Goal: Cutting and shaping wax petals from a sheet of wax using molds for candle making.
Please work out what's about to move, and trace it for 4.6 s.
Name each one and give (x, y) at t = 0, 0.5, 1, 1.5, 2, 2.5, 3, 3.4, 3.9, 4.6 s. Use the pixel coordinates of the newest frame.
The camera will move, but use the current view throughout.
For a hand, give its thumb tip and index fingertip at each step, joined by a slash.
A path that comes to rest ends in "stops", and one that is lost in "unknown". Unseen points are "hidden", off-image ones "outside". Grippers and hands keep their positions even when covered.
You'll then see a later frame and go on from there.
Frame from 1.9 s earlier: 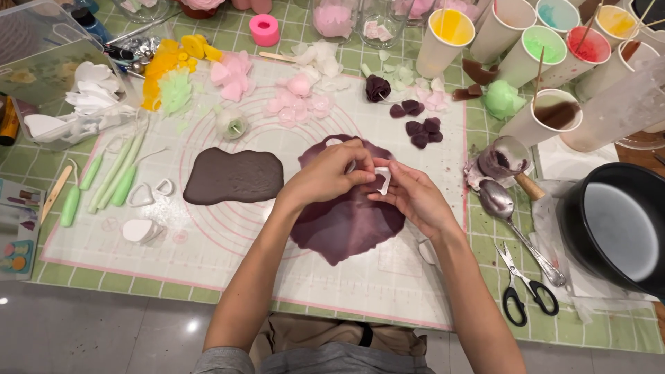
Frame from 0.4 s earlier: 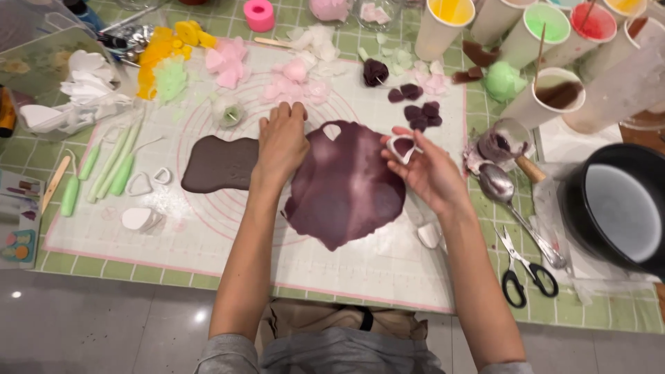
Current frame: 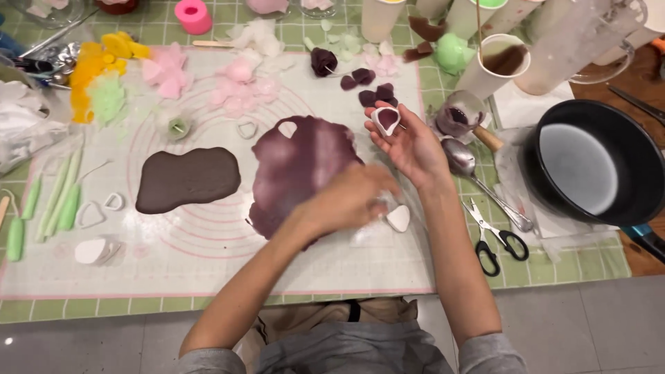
white petal mold, concave half: (387, 122) (380, 123) hidden hidden hidden hidden hidden (357, 132) (356, 121) (362, 124)
white petal mold, convex half: (398, 218) (364, 121) (361, 122) (363, 128) (354, 135) (353, 135) (361, 119) (341, 116) (290, 123) (221, 132)
dark purple wax petal: (388, 118) (380, 120) hidden hidden hidden hidden hidden hidden (357, 118) (353, 121)
left hand: (382, 212)/(398, 198) (369, 138)/(361, 99) (371, 137)/(355, 100) (358, 126)/(351, 105) (344, 128)/(352, 120) (342, 130)/(349, 121) (367, 139)/(365, 96) (352, 131)/(351, 98) (242, 133)/(240, 115) (349, 133)/(344, 116)
right hand: (403, 105)/(379, 103) (398, 107)/(371, 108) (382, 112)/(358, 114) (365, 128)/(352, 117) (353, 136)/(346, 124) (350, 137)/(343, 125) (375, 119)/(360, 120) (366, 118)/(356, 123) (381, 111)/(349, 104) (372, 120)/(356, 115)

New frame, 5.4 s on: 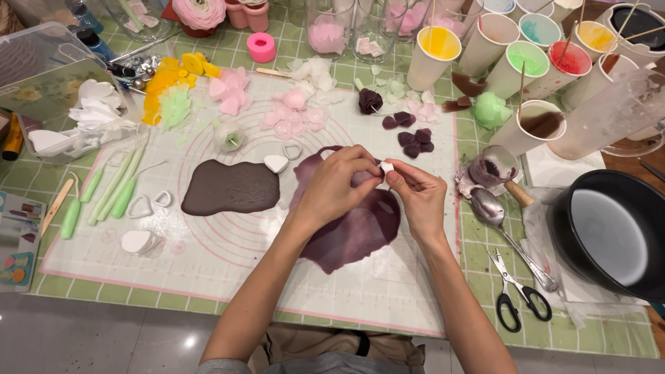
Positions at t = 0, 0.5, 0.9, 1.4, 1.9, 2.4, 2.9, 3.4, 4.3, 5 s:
white petal mold, concave half: (384, 175) (403, 160) (412, 158) (409, 170) (409, 170) (407, 171) (406, 172) (353, 170) (338, 164) (341, 167)
small white petal cutter: (293, 152) (293, 152) (293, 149) (293, 145) (322, 169) (313, 166) (313, 166) (308, 165) (313, 174) (315, 177)
dark purple wax petal: (377, 169) (365, 146) (357, 130) stops
left hand: (377, 182)/(376, 174) (355, 155)/(353, 151) (327, 123)/(333, 120) (291, 154)/(296, 138) (320, 179)/(321, 156) (305, 176)/(314, 158) (305, 174)/(318, 157) (313, 170)/(309, 153) (316, 172)/(306, 164) (322, 177)/(311, 168)
right hand: (388, 174)/(389, 160) (414, 155)/(402, 147) (432, 150)/(412, 142) (430, 153)/(405, 154) (428, 153)/(403, 156) (426, 155)/(402, 157) (424, 155)/(401, 158) (332, 174)/(332, 157) (320, 180)/(320, 163) (321, 182)/(325, 166)

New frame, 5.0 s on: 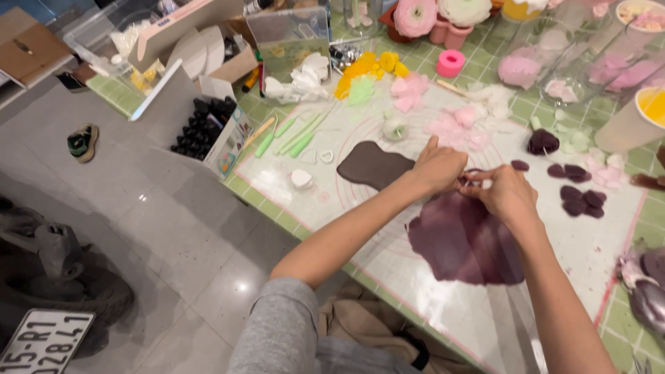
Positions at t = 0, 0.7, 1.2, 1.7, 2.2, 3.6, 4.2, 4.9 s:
white petal mold, concave half: (486, 184) (524, 208) (509, 204) (511, 207) (507, 198) (508, 179) (508, 191) (497, 196)
small white petal cutter: (462, 181) (452, 168) (461, 163) (477, 185) (470, 179) hidden hidden hidden
light mauve wax petal: hidden hidden hidden (478, 184) (468, 179) (492, 154) (509, 181) (499, 194)
left hand: (460, 187)/(453, 175) (444, 165)/(445, 161) (465, 168)/(467, 155) (478, 185)/(483, 177) (471, 177)/(479, 172) (487, 151)/(487, 152) (504, 178)/(502, 177) (499, 190)/(495, 179)
right hand: (461, 190)/(469, 177) (496, 198)/(508, 184) (481, 199)/(493, 179) (482, 195)/(488, 176) (484, 188)/(482, 185) (527, 162)/(502, 160) (535, 187)/(509, 182) (515, 189)/(493, 184)

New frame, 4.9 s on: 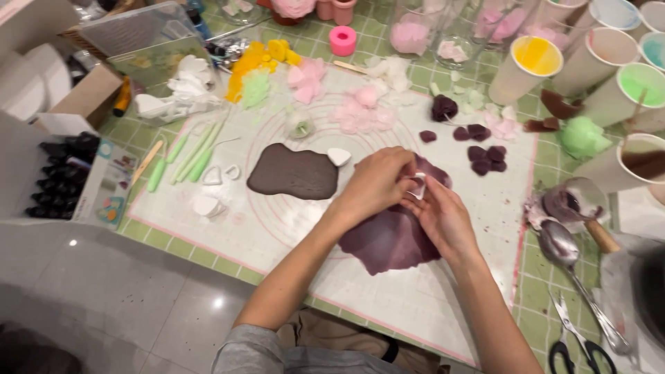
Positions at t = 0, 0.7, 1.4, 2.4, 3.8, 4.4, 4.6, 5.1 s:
white petal mold, concave half: (417, 188) (424, 186) hidden hidden (438, 174) (437, 177) stops
white petal mold, convex half: (339, 156) (340, 155) (436, 177) (436, 180) (353, 146) (346, 148) stops
light mauve wax petal: (417, 187) (425, 185) hidden hidden (440, 174) (432, 175) (431, 175) (427, 179)
left hand: (414, 185)/(408, 174) (339, 170)/(334, 147) (434, 199)/(435, 169) (432, 180)/(436, 173) (358, 157)/(345, 134) (423, 177)/(427, 161) (425, 178)/(428, 164) (425, 182)/(422, 171)
right hand: (432, 178)/(410, 176) (443, 180)/(418, 173) (461, 175)/(431, 170) (441, 184)/(434, 173) (454, 181)/(439, 169) (447, 178)/(434, 172) (444, 179)/(437, 175) (438, 182)/(439, 176)

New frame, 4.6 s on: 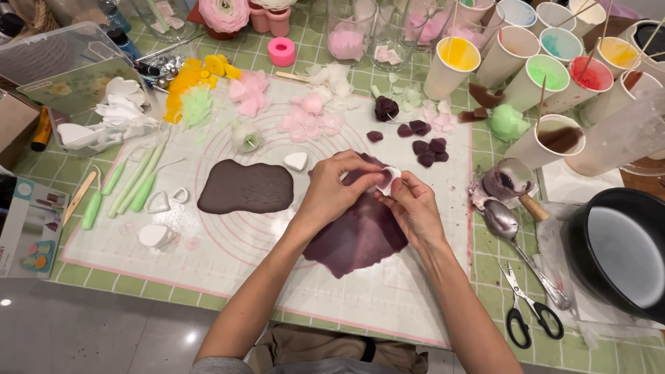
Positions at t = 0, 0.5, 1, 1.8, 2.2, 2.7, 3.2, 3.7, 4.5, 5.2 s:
white petal mold, concave half: (389, 180) (387, 182) (407, 165) (407, 173) (401, 174) stops
light mauve wax petal: (383, 179) (380, 183) (335, 132) (340, 135) stops
left hand: (378, 182)/(379, 168) (379, 186)/(375, 176) (336, 129)/(332, 121) (325, 203)/(324, 181) (334, 206)/(334, 173) (325, 188)/(328, 177) (332, 192)/(326, 182) (327, 181)/(321, 203) (330, 195)/(320, 182) (316, 175)/(317, 168)
right hand: (396, 180)/(388, 177) (391, 183)/(391, 178) (416, 163)/(407, 161) (415, 168)/(409, 167) (410, 169)/(402, 167) (403, 175)/(396, 169) (402, 175)/(395, 170) (403, 173)/(394, 169) (410, 170)/(400, 170) (413, 170)/(397, 159)

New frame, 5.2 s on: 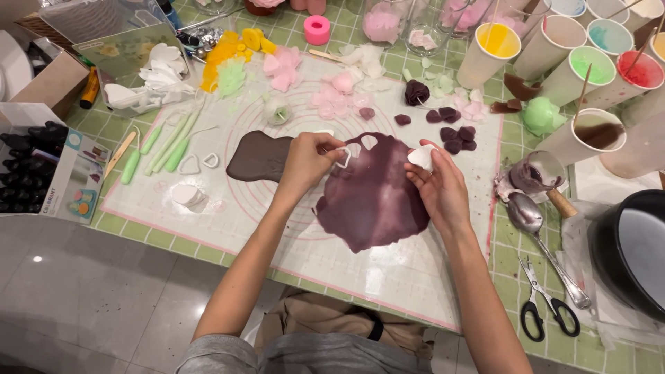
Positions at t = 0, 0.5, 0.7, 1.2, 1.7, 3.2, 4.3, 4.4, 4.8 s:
white petal mold, concave half: (421, 157) (425, 159) (425, 159) (427, 161) (426, 160) (396, 171) (402, 173) hidden hidden
white petal mold, convex half: (325, 133) (325, 133) (325, 133) (325, 133) (325, 133) (325, 133) (401, 156) (405, 159) (405, 165)
small white petal cutter: (343, 157) hidden hidden hidden hidden (331, 164) stops
left hand: (341, 151)/(343, 145) (321, 160)/(328, 157) (326, 157)/(337, 157) (350, 176)/(348, 167) (345, 173)/(347, 168) (384, 183)/(388, 175) (402, 175)/(405, 138) (404, 177)/(408, 140) (402, 183)/(413, 147)
right hand: (438, 153)/(423, 141) (442, 153)/(423, 146) (443, 152)/(422, 145) (445, 154)/(424, 147) (444, 153)/(424, 147) (409, 165)/(394, 165) (417, 163)/(402, 162) (418, 160)/(402, 159) (420, 159)/(406, 161)

